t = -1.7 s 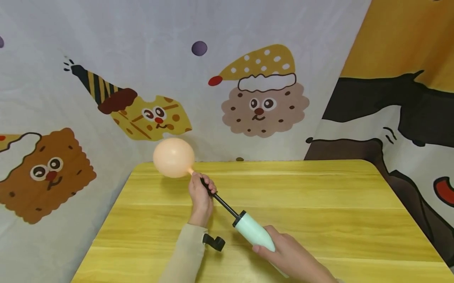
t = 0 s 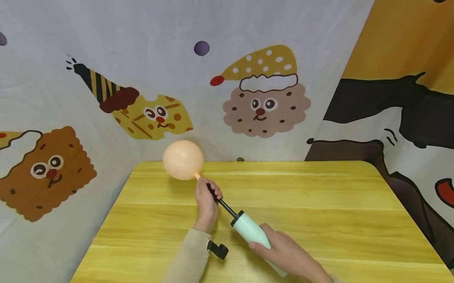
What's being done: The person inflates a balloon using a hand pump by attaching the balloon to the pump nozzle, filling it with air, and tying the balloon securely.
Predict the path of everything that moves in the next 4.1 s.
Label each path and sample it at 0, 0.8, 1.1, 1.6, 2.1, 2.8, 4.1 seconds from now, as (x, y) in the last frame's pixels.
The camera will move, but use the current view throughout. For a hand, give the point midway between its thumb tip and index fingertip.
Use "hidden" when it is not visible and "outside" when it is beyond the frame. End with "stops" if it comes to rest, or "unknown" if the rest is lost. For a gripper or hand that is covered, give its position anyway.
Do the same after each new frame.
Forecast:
peach balloon: (183, 160) (177, 157) (173, 158) (197, 159) (183, 155) (191, 159) (195, 158)
left hand: (207, 181) (201, 178) (197, 177) (220, 185) (207, 177) (216, 184) (217, 186)
right hand: (254, 240) (256, 243) (260, 248) (250, 231) (256, 238) (252, 233) (252, 235)

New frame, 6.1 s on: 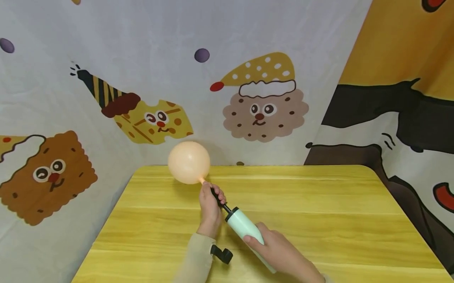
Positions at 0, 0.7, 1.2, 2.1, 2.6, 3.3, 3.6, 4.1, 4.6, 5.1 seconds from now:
peach balloon: (189, 163) (190, 161) (191, 165) (186, 166) (190, 167) (191, 164) (180, 163) (196, 157) (220, 156) (220, 159)
mint green hand pump: (244, 227) (251, 232) (244, 226) (246, 230) (242, 227) (246, 228) (261, 229) (306, 218) (318, 216) (319, 218)
left hand: (209, 186) (215, 187) (217, 188) (212, 189) (215, 190) (205, 182) (201, 179) (214, 187) (218, 193) (220, 195)
right hand: (250, 238) (255, 241) (249, 235) (250, 239) (246, 234) (252, 237) (268, 238) (312, 225) (326, 223) (325, 221)

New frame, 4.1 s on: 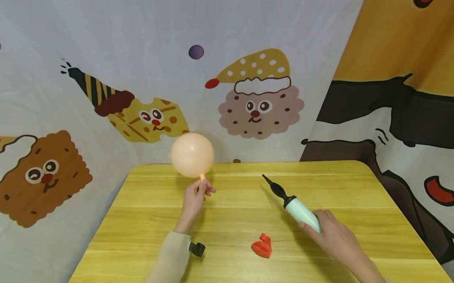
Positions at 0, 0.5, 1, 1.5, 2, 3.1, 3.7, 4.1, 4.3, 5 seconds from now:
peach balloon: (192, 155) (216, 154) (216, 157) (239, 163) (254, 168) (253, 167) (262, 160) (264, 161) (252, 160) (235, 178)
mint green hand pump: (302, 214) (314, 211) (315, 213) stops
left hand: (210, 185) (214, 191) (217, 193) (232, 200) (247, 205) (251, 214) (248, 221) (253, 223) (255, 222) (241, 201)
right hand: (308, 221) (321, 218) (320, 216) (275, 198) (250, 193) (247, 192) (261, 181) (267, 179) (257, 181) (251, 201)

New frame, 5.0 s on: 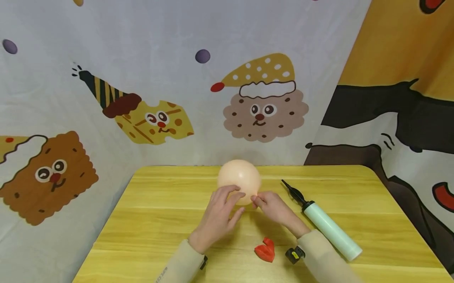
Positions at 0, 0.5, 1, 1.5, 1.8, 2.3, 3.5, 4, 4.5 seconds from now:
peach balloon: (239, 181) (230, 189) (220, 206) (217, 204) (219, 205) (218, 206) (223, 211) (217, 205) (226, 228)
left hand: (245, 203) (255, 207) (248, 210) (246, 209) (250, 216) (252, 211) (254, 200) (249, 201) (262, 216)
right hand: (255, 204) (252, 211) (248, 213) (253, 217) (255, 219) (265, 215) (279, 203) (296, 196) (283, 175)

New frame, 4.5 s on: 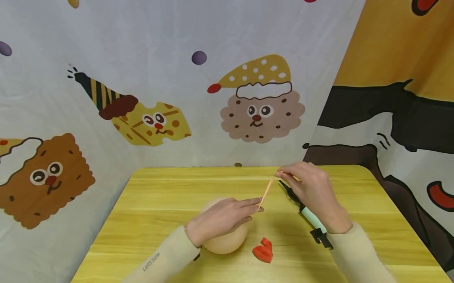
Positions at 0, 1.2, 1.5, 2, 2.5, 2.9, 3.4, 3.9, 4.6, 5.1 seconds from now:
peach balloon: (223, 229) (239, 224) (236, 224) (226, 212) (224, 214) (234, 232) (236, 240) (234, 246) stops
left hand: (259, 217) (228, 172) (238, 180) (251, 194) (248, 202) (248, 202) (244, 205) (242, 213) (248, 215) (245, 212)
right hand: (280, 176) (253, 195) (253, 200) (246, 201) (249, 202) (251, 193) (245, 200) (246, 209) (252, 214) (247, 209)

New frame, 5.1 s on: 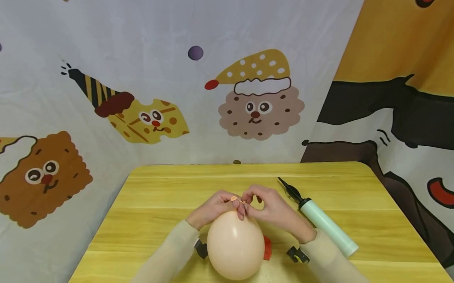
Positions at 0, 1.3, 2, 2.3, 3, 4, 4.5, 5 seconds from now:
peach balloon: (236, 244) (239, 245) (242, 249) (244, 249) (248, 243) (241, 237) stops
left hand: (243, 210) (246, 210) (251, 212) (252, 210) (251, 205) (246, 201) (246, 199) (249, 202)
right hand: (245, 207) (250, 208) (254, 213) (254, 212) (253, 208) (250, 205) stops

